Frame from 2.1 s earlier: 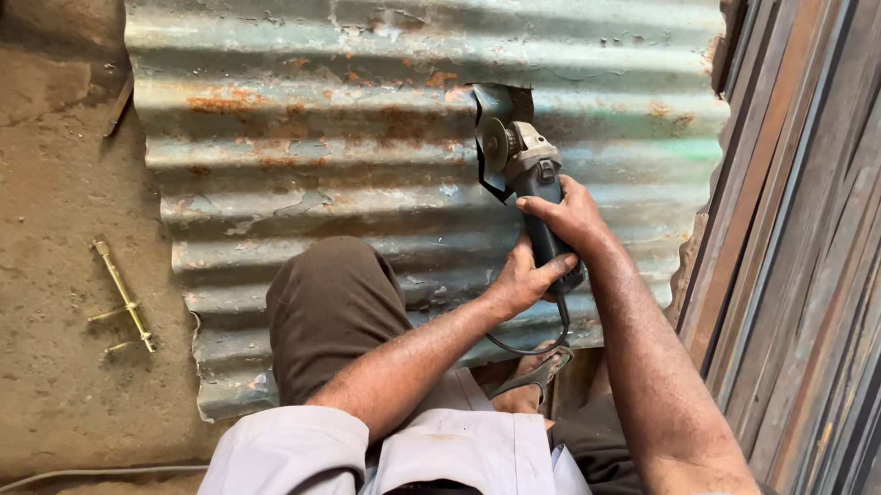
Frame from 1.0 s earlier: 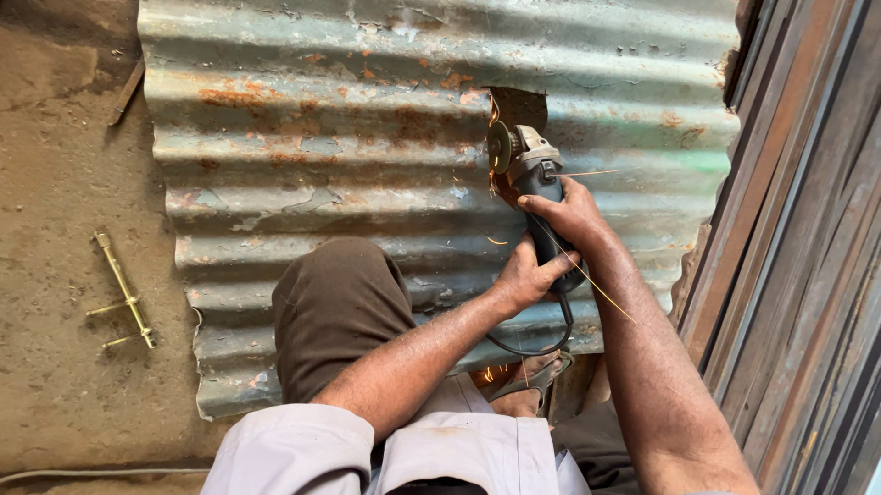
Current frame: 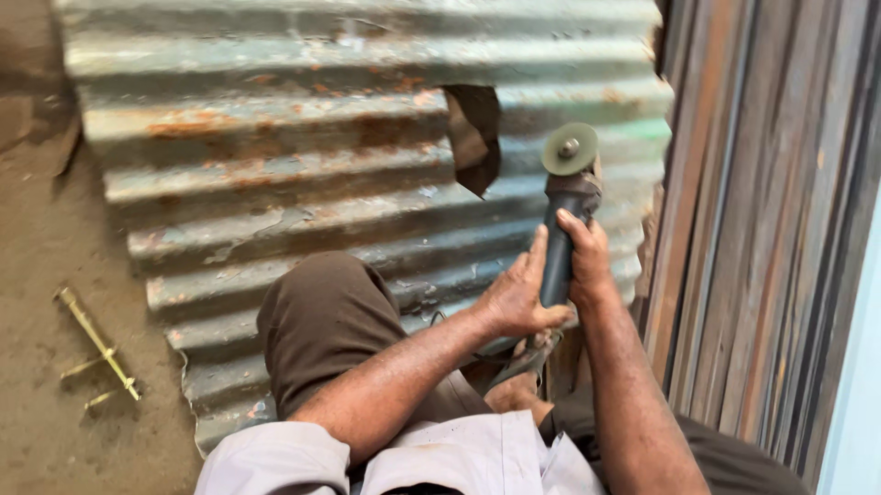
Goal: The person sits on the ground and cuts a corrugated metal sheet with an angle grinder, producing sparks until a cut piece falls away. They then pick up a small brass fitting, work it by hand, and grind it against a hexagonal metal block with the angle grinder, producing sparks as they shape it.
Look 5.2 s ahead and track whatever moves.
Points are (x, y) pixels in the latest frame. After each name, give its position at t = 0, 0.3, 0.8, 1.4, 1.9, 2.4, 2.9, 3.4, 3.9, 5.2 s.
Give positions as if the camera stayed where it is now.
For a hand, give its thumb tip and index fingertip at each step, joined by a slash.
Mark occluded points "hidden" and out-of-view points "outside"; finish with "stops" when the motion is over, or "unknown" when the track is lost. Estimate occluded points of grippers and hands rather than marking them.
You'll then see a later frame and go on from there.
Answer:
angle grinder: (566, 213) (545, 246) (578, 244) (697, 280) (710, 280) (724, 301) (722, 316) (714, 324) (710, 273) (709, 322)
large corrugated metal sheet: (379, 193) (379, 193) (379, 193) (379, 193) (379, 193) (379, 193) (492, 144) (561, 111) (547, 81) hidden
brass rod fitting with two prongs: (99, 345) (99, 345) (99, 345) (99, 345) (99, 345) (99, 345) (99, 345) (99, 345) (99, 345) (297, 275)
left hand: (569, 314)/(533, 223) (522, 341)/(518, 248) (556, 340)/(559, 249) (295, 258)/(287, 246) (370, 392)/(363, 390) (387, 393)/(380, 392) (333, 349)/(325, 349) (314, 300)/(306, 295) (360, 311)/(348, 309) (307, 278)/(282, 285)
right hand: (563, 212)/(560, 212) (574, 231)/(543, 232) (601, 238)/(576, 228) (701, 287)/(668, 271) (723, 286)/(686, 278) (734, 300)/(690, 291) (736, 320)/(698, 296) (729, 328)/(689, 304) (721, 253)/(686, 252) (716, 327)/(685, 302)

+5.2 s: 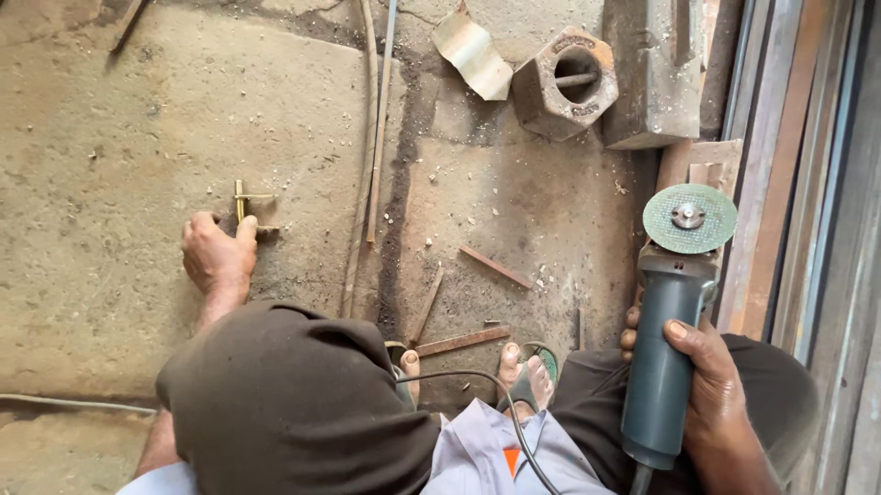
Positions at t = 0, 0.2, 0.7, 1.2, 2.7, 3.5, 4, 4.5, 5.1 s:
angle grinder: (672, 323) (664, 321) (669, 315) (666, 321) (713, 311) (655, 356) (590, 292) stops
brass rod fitting with two prongs: (242, 220) (240, 227) (291, 170) (399, 156) (539, 55) (522, 137) (546, 133) (566, 125) (570, 126)
left hand: (248, 222)/(222, 224) (247, 224)/(234, 225) (297, 165)/(290, 167) (386, 169)/(362, 163) (520, 38)/(528, 10) (498, 129)/(501, 142) (521, 151)/(517, 153) (538, 143)/(535, 141) (549, 149)/(537, 148)
right hand: (674, 326)/(649, 298) (670, 327)/(647, 304) (676, 330)/(646, 310) (686, 346)/(653, 304) (774, 336)/(719, 301) (658, 353)/(657, 343) (592, 289)/(594, 282) (572, 300)/(593, 283) (577, 298)/(601, 290)

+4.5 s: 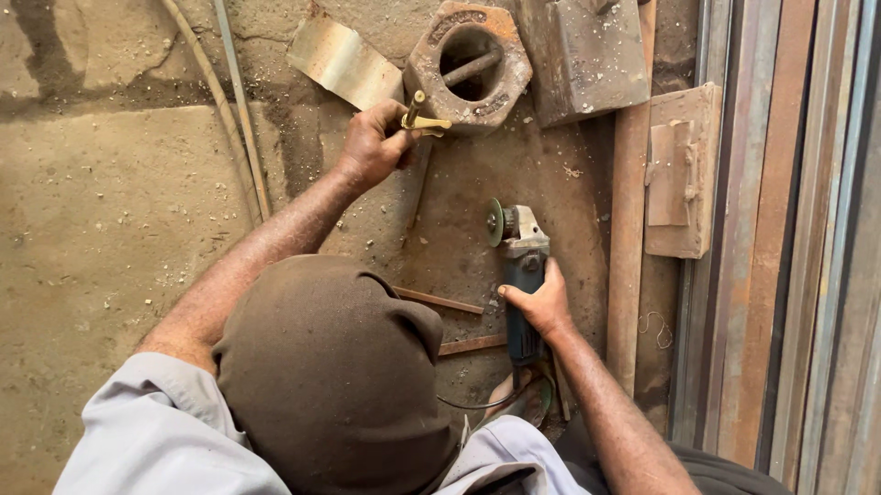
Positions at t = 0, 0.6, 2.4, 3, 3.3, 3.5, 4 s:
angle grinder: (523, 275) (529, 272) (591, 301) stops
brass rod fitting with two prongs: (414, 120) (421, 121) (444, 414) (448, 390) (450, 388) (454, 392) (460, 424)
left hand: (418, 130)/(413, 129) (431, 135)/(418, 136) (418, 468)/(424, 446) (424, 465)/(425, 445) (421, 458)/(424, 439) (422, 457)/(427, 443) outside/(433, 475)
right hand: (503, 288)/(529, 261) (508, 285)/(539, 268) (452, 481)/(445, 475) outside outside outside/(458, 479) outside/(451, 473)

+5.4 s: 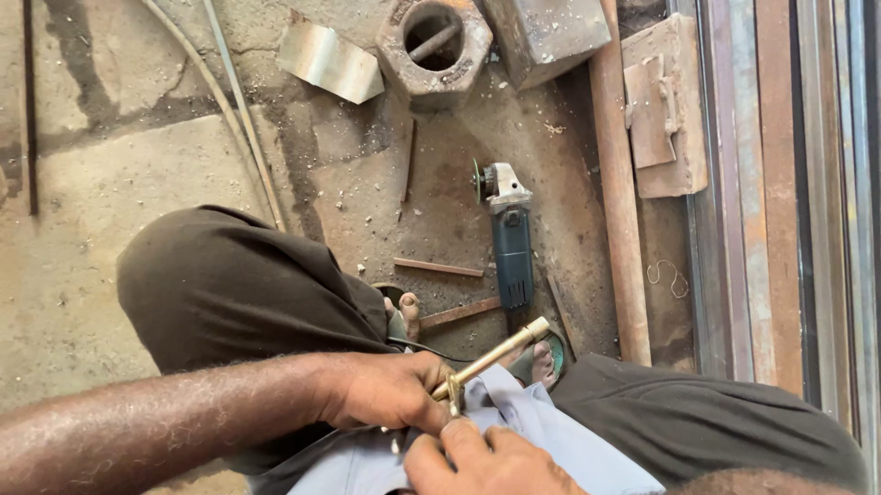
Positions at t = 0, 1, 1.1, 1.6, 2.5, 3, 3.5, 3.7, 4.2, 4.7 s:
brass rod fitting with two prongs: (464, 375) (423, 380) (425, 380) (440, 344) (457, 350) (467, 356) (482, 358) (490, 258) (360, 135) (383, 165)
small corrugated metal piece: (330, 62) (330, 62) (330, 62) (330, 62) (330, 62) (330, 62) (330, 62) (330, 62) (330, 62) (369, 68)
small white chalk piece: hidden hidden hidden hidden hidden hidden hidden hidden (678, 320) (604, 290)
left hand: (454, 436)/(453, 440) (421, 452)/(406, 437) (420, 453)/(409, 436) (443, 427)/(437, 416) (448, 427)/(448, 418) (461, 433)/(454, 423) (474, 430)/(467, 425) (468, 318)/(459, 307) (356, 155)/(352, 145) (337, 62)/(308, 55)
right hand: (433, 485)/(447, 458) outside/(429, 463) (448, 485)/(432, 450) (462, 487)/(461, 467) (458, 465)/(458, 439) (461, 466)/(457, 452) (480, 478)/(464, 465) outside/(547, 480) (676, 302)/(656, 285) (592, 278)/(586, 272)

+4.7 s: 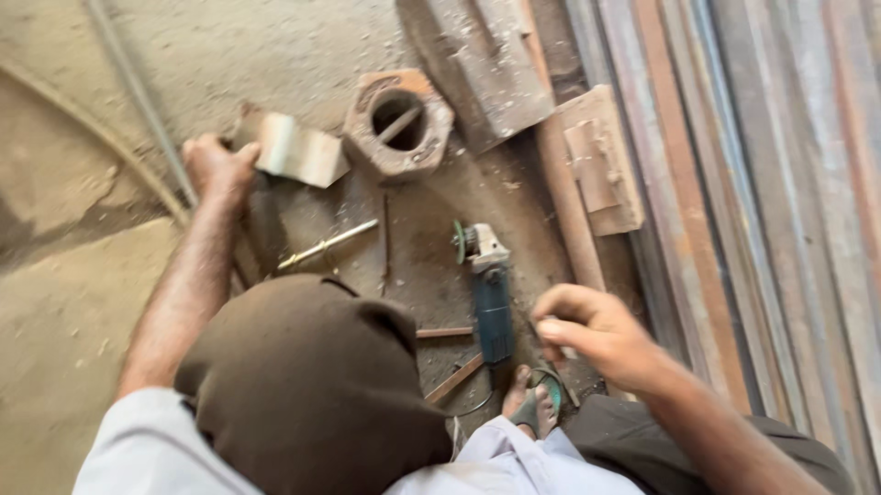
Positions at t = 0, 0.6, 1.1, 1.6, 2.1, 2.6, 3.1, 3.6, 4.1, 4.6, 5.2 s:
brass rod fitting with two prongs: (328, 245) (328, 245) (342, 250) (335, 254) (357, 184) (372, 167) (388, 193) (413, 221) (409, 214) (405, 208) (415, 200)
small corrugated metal piece: (293, 148) (552, 52) stops
small white chalk piece: (559, 338) (467, 335) (446, 286) (449, 259) (452, 234) (453, 251) hidden hidden hidden hidden (430, 184)
left hand: (257, 144)/(223, 140) (432, 9)/(421, 17) (338, 261)/(327, 249) (319, 285)/(315, 269) (351, 215)/(346, 216) (372, 190)/(364, 188) (393, 201)/(380, 199) (419, 233)/(406, 209) (411, 215)/(413, 221) (400, 201)/(400, 207) (407, 193)/(406, 196)
right hand: (547, 330)/(540, 324) (467, 343)/(455, 336) (444, 282)/(445, 261) (428, 207)/(424, 146) (448, 241)/(437, 221) (451, 257)/(444, 239) (440, 232)/(434, 224) (417, 227)/(416, 215) (412, 222)/(416, 209) (437, 223)/(428, 200) (434, 174)/(438, 173)

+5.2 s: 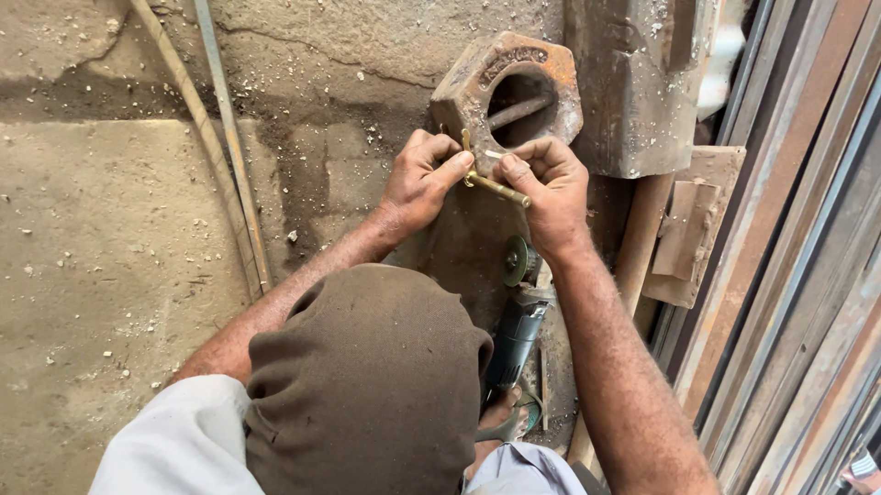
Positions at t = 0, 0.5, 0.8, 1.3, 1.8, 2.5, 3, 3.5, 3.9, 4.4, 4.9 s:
small white chalk piece: (501, 165) (486, 144) (475, 137) (469, 131) stops
right hand: (511, 156)/(515, 156) (492, 150)/(492, 140) (486, 146)/(484, 137) (478, 141)/(478, 131) stops

